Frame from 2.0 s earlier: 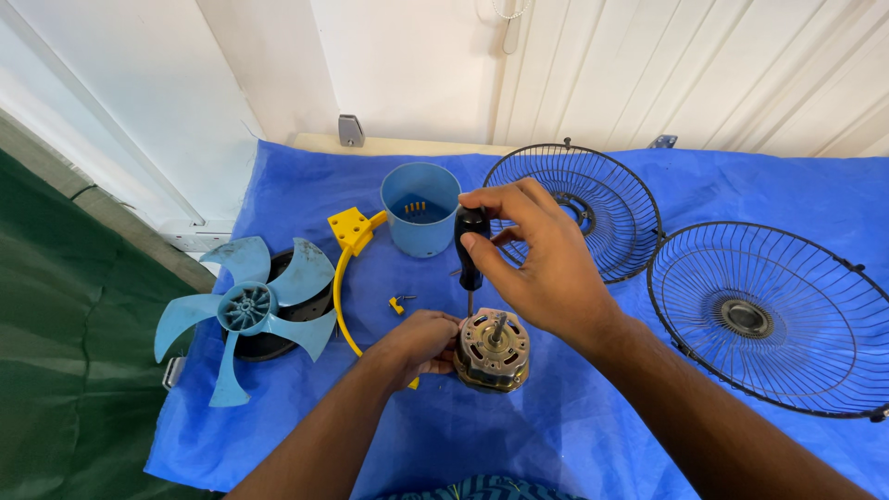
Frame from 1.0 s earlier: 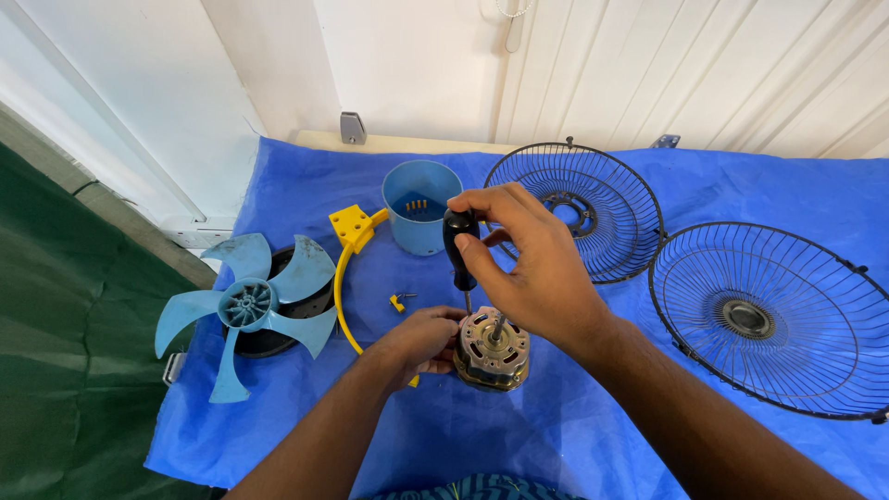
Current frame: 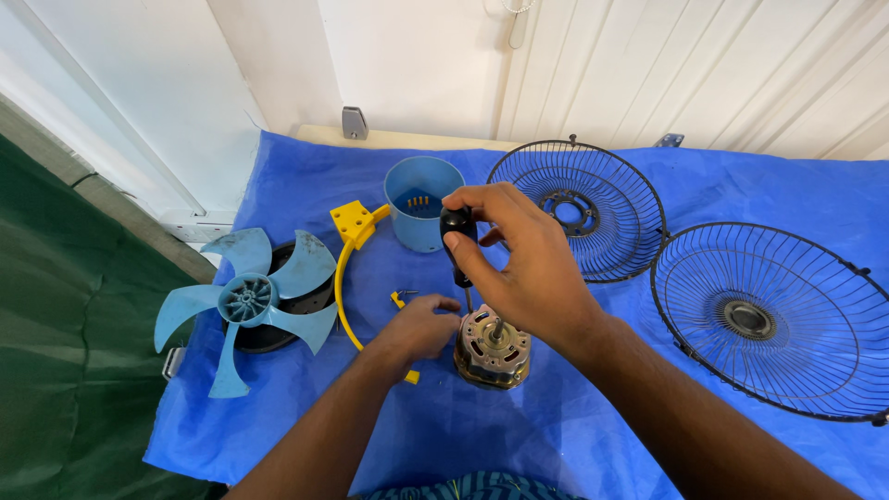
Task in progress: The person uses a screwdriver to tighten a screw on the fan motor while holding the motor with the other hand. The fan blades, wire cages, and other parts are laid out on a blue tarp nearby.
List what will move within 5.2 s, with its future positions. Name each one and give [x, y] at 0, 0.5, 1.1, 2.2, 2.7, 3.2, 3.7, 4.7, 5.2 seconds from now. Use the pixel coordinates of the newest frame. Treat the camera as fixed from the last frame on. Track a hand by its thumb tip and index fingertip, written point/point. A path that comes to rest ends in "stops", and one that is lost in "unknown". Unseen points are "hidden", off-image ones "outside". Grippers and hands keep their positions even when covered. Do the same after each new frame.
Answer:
black-handled screwdriver: [460, 261] [464, 257] [459, 247] [469, 250] [477, 244] [477, 241] [470, 247] [494, 242] [492, 246]
left hand: [460, 319]/[463, 309] [498, 280]/[482, 224] [479, 262]/[464, 244] [481, 259]/[465, 239] [494, 251]/[469, 242] [489, 254]/[475, 237] [495, 254]/[473, 235] [513, 256]/[488, 239] [509, 253]/[487, 239]
right hand: [448, 242]/[448, 202] [451, 235]/[462, 193] [460, 216]/[455, 181] [463, 230]/[461, 185] [473, 225]/[479, 180] [478, 223]/[481, 180] [465, 229]/[478, 183] [492, 219]/[509, 182] [492, 225]/[508, 187]

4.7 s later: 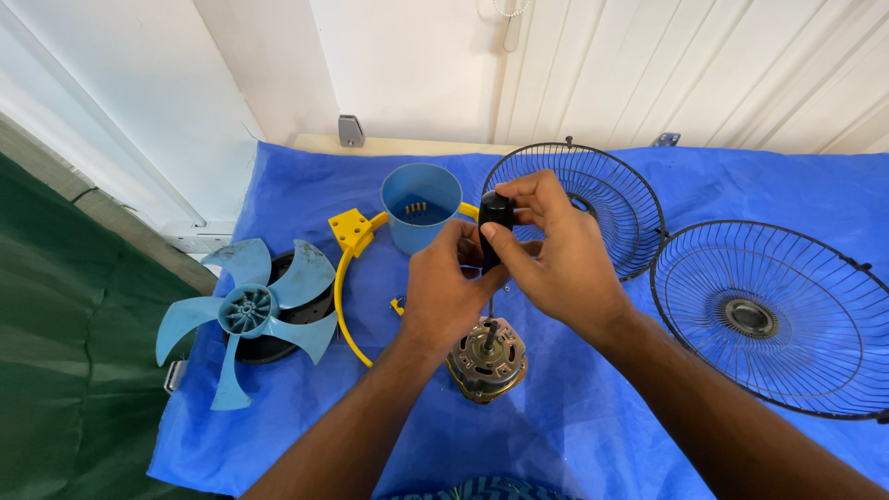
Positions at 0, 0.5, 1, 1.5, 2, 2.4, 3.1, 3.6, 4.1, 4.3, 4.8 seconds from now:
right hand: [489, 230]/[505, 193] [489, 236]/[504, 198] [499, 238]/[504, 194] [498, 238]/[496, 198] [500, 241]/[506, 199] [496, 245]/[512, 202] [501, 245]/[516, 203] [503, 248]/[505, 201] [501, 246]/[516, 200] [499, 250]/[516, 205] [508, 248]/[502, 203]

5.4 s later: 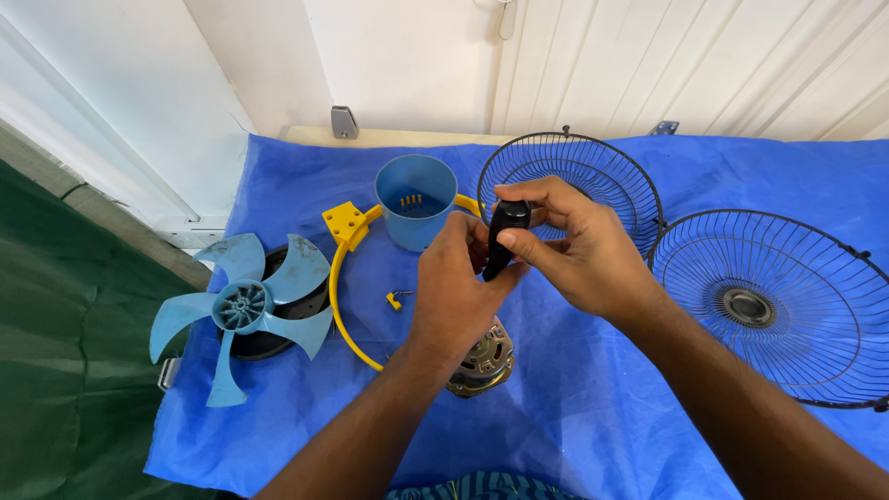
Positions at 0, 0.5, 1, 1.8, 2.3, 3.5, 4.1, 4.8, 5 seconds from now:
black-handled screwdriver: [497, 258] [505, 262] [518, 268] [536, 272] [523, 285] [511, 300] [520, 318] [544, 279] [541, 278]
left hand: [525, 261]/[484, 245] [525, 268]/[500, 245] [538, 288]/[513, 254] [546, 303]/[529, 274] [524, 319]/[527, 288] [507, 330]/[517, 303] [495, 341]/[495, 291] [512, 302]/[518, 272] [522, 307]/[524, 273]
right hand: [505, 241]/[499, 191] [503, 242]/[518, 194] [518, 249]/[530, 199] [549, 263]/[571, 215] [533, 286]/[541, 226] [508, 310]/[520, 250] [510, 318]/[541, 258] [538, 258]/[577, 215] [537, 259]/[575, 218]

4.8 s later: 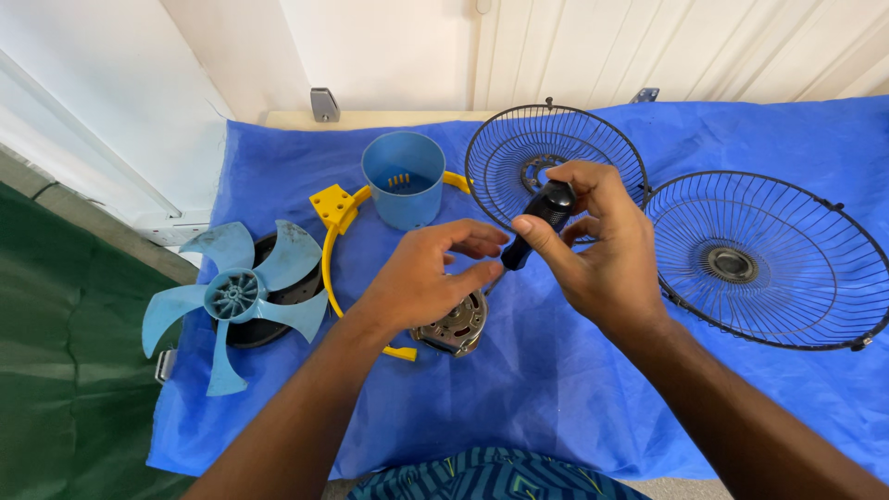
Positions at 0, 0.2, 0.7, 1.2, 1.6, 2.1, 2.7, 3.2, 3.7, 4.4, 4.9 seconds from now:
black-handled screwdriver: [524, 244] [522, 246] [515, 248] [516, 246] [515, 247] [516, 246] [515, 245] [514, 234] [512, 225] [501, 228] [498, 234]
left hand: [494, 271]/[500, 241] [505, 276]/[505, 242] [508, 272]/[508, 238] [510, 271]/[509, 239] [509, 271]/[509, 233] [507, 269]/[509, 242] [506, 266]/[507, 238] [500, 257]/[507, 234] [505, 252]/[506, 219] [520, 253]/[508, 218] [524, 255]/[503, 216]
right hand: [517, 224]/[554, 178] [516, 225]/[552, 181] [510, 233]/[543, 183] [509, 232]/[543, 180] [506, 232]/[541, 177] [508, 231]/[540, 177] [508, 233]/[543, 182] [528, 204]/[549, 161] [530, 197]/[538, 158] [523, 205]/[528, 162] [513, 214]/[528, 176]

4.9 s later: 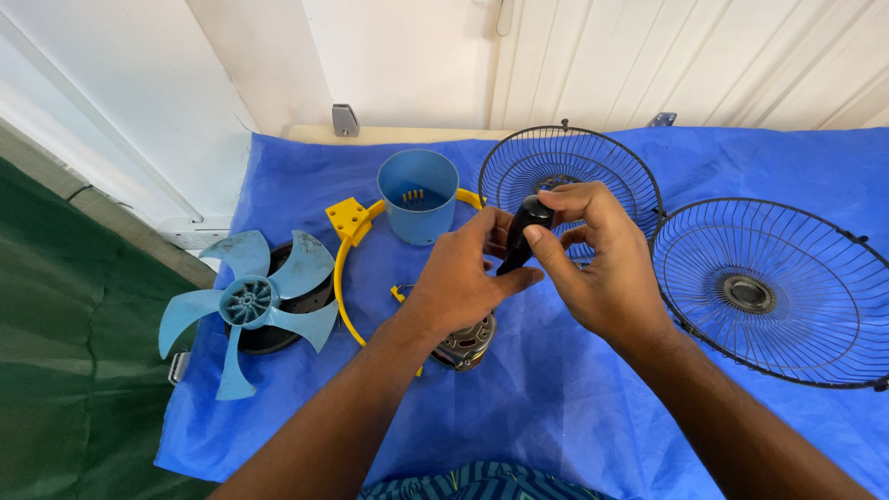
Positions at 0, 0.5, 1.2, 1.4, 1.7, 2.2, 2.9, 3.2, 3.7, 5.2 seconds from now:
black-handled screwdriver: [515, 254] [525, 260] [523, 272] [522, 276] [526, 283] [527, 283] [527, 292] [523, 296] [524, 297] [538, 275]
left hand: [541, 276]/[520, 237] [546, 283]/[519, 257] [534, 304]/[529, 273] [532, 308]/[530, 281] [537, 316]/[534, 277] [539, 317]/[523, 283] [521, 324]/[528, 296] [519, 323]/[530, 290] [527, 334]/[520, 285] [478, 322]/[476, 299]
right hand: [532, 235]/[547, 199] [548, 231]/[552, 200] [542, 258]/[536, 224] [536, 266]/[536, 232] [530, 273]/[543, 239] [546, 277]/[545, 235] [530, 289]/[542, 248] [516, 297]/[540, 249] [508, 288]/[550, 244] [552, 240]/[584, 197]

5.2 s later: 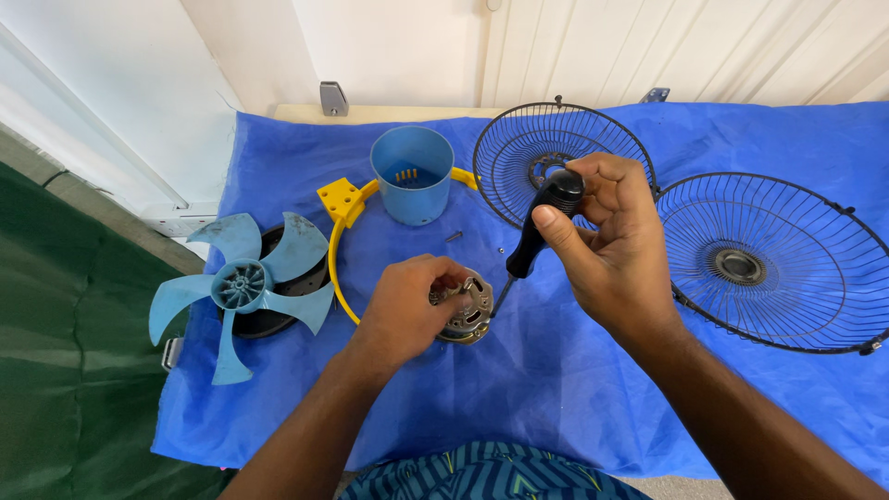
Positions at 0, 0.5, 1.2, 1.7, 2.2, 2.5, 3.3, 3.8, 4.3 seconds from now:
black-handled screwdriver: [528, 250] [531, 233] [524, 228] [515, 238] [508, 238] [513, 240] [515, 236] stops
left hand: [469, 301]/[467, 277] [452, 286]/[458, 268] [473, 297]/[452, 289] [471, 300]/[452, 291] [474, 284]/[494, 258] [472, 285]/[495, 263] [481, 286]/[488, 260] [514, 263]/[491, 224] [536, 256]/[509, 227]
right hand: [541, 214]/[573, 168] [545, 201]/[585, 155] [532, 206]/[571, 160] [519, 219]/[555, 174] [512, 232]/[535, 180] [520, 228]/[550, 182] [541, 211]/[553, 169] [538, 201]/[549, 162] [528, 201]/[547, 159]

